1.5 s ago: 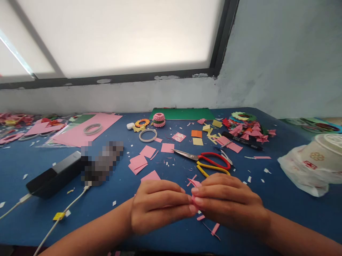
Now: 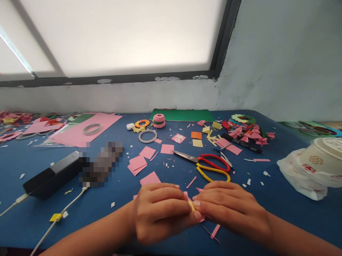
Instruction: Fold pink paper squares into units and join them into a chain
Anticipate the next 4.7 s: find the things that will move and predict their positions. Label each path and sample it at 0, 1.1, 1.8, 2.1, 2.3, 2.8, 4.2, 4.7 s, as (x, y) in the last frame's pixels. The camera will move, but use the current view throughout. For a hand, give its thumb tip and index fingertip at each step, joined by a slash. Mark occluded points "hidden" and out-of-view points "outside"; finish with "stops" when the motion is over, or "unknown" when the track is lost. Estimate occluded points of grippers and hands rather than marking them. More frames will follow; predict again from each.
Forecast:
pink folded paper chain: (194, 204) (200, 188) (192, 181) (192, 179) (193, 179) (192, 178) (192, 184) (196, 187)
left hand: (202, 216)/(192, 218) (190, 188)/(191, 188) (186, 179)/(187, 184) (186, 177)/(186, 174) (184, 175)/(186, 172) (188, 177)/(190, 175) stops
right hand: (209, 215)/(195, 208) (189, 191)/(185, 172) (187, 187)/(184, 174) (191, 177)/(189, 179) (191, 176)/(189, 177) (192, 178)/(192, 179) (187, 178)/(191, 180) (190, 182)/(193, 182)

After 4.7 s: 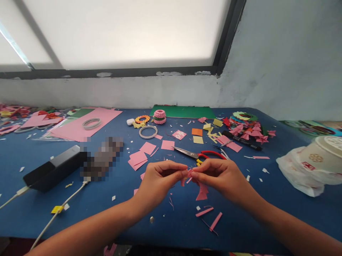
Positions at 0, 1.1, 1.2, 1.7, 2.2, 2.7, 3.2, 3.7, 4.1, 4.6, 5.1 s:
pink folded paper chain: (197, 181) (197, 185) (192, 178) (187, 170) (190, 175) (188, 173) (189, 170) (189, 169) (188, 165) (193, 171) (194, 176)
small blue and silver snips: (223, 153) (223, 153) (223, 153) (223, 153) (227, 151) (224, 138) (215, 151) (212, 156) (227, 133) (194, 159) (194, 159)
left hand: (189, 172)/(189, 170) (188, 175)/(189, 173) (184, 171)/(184, 168) (178, 163)/(177, 160) (179, 166)/(178, 164) (177, 165)/(177, 162) (176, 163)/(176, 161) (177, 162)/(177, 161) (174, 160)/(173, 157) (180, 167)/(180, 166) (186, 175)/(189, 172)
right hand: (192, 176)/(194, 176) (194, 172)/(193, 177) (207, 150)/(204, 155) (222, 145)/(224, 149) (220, 153)/(232, 160) (223, 138)/(228, 153) (215, 154)/(224, 168) (212, 157)/(224, 174) (224, 135)/(227, 148) (198, 163)/(192, 163) (189, 178)/(187, 173)

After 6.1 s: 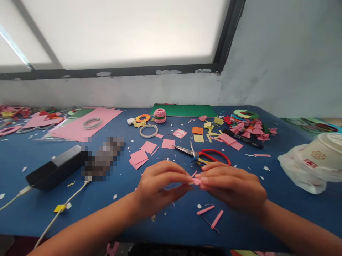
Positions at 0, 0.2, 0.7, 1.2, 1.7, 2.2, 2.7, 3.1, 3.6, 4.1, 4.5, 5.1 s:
pink folded paper chain: (196, 182) (197, 195) (195, 197) (194, 194) (195, 196) (197, 196) (198, 198) (198, 198) (199, 201) (193, 215) (190, 217) (189, 215)
left hand: (191, 187)/(193, 183) (187, 199)/(193, 198) (188, 201)/(193, 201) (190, 198)/(191, 196) (188, 199)/(189, 201) (189, 198)/(191, 197) (190, 197)/(193, 199) (192, 200)/(193, 199) (193, 200)/(194, 201) (189, 231)/(190, 217) (186, 234)/(190, 220) (189, 231)/(188, 218)
right hand: (201, 185)/(199, 186) (205, 201)/(199, 195) (209, 205)/(195, 199) (208, 205)/(194, 199) (201, 211)/(196, 202) (203, 211)/(199, 201) (203, 212)/(201, 201) (205, 213)/(201, 202) (205, 214)/(203, 205) (201, 228)/(196, 219) (198, 228)/(196, 224) (198, 226)/(193, 219)

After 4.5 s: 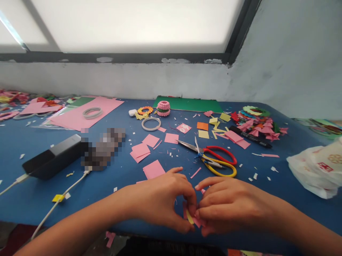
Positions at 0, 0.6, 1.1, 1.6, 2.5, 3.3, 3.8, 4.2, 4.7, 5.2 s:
pink folded paper chain: (195, 217) (194, 215) (197, 211) (197, 208) (200, 211) (201, 205) (203, 212) (205, 217) (204, 208) (206, 213)
left hand: (190, 233)/(194, 220) (193, 231)/(193, 217) (199, 225)/(192, 213) (203, 228)/(192, 209) (203, 229)/(192, 214) (200, 218)/(193, 212) (202, 229)/(199, 220) (201, 232)/(198, 225) (203, 223)/(198, 215) (204, 223)/(200, 217)
right hand: (205, 229)/(202, 225) (206, 229)/(199, 220) (212, 220)/(204, 216) (212, 220)/(204, 210) (214, 222)/(205, 218) (217, 205)/(207, 215) (220, 215)/(211, 226) (218, 219)/(217, 235) (220, 211)/(209, 217) (221, 217)/(215, 224)

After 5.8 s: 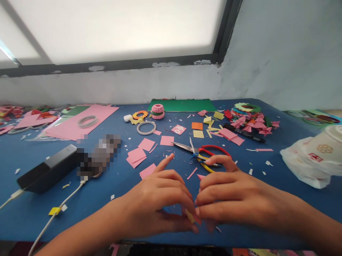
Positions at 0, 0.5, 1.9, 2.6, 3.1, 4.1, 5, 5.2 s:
pink folded paper chain: (196, 213) (196, 213) (203, 201) (193, 197) (191, 209) (194, 181) (201, 189) (201, 188)
left hand: (198, 228)/(193, 217) (195, 228)/(188, 218) (193, 220)/(191, 228) (191, 217)/(185, 214) (195, 228)/(187, 210) (192, 182)/(186, 176) (187, 174)/(184, 192) (188, 176)/(184, 193)
right hand: (212, 214)/(202, 220) (208, 215)/(205, 224) (234, 230)/(199, 231) (205, 210)/(201, 218) (205, 209)/(202, 221) (190, 171)/(188, 180) (185, 179)/(184, 187) (186, 177)/(181, 189)

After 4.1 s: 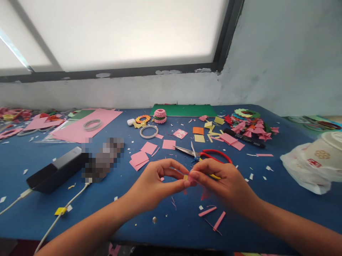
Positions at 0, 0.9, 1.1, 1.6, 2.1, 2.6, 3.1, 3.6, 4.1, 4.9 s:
pink folded paper chain: (196, 183) (202, 190) (202, 190) (205, 191) (199, 191) (196, 192) (198, 191) (201, 191) (204, 188) (201, 188)
left hand: (194, 183)/(188, 178) (189, 177)/(186, 193) (190, 178)/(186, 194) (190, 176)/(187, 193) (190, 180)/(186, 195) (191, 184)/(188, 198) (191, 180)/(188, 194) (189, 178)/(188, 189) (190, 175)/(189, 190) (194, 179)/(191, 196)
right hand: (191, 173)/(190, 182) (187, 181)/(186, 189) (188, 179)/(184, 190) (190, 176)/(188, 191) (190, 186)/(187, 190) (193, 188)/(192, 194) (192, 185)/(190, 193) (188, 181)/(182, 185) (193, 175)/(190, 174) (195, 179)/(191, 185)

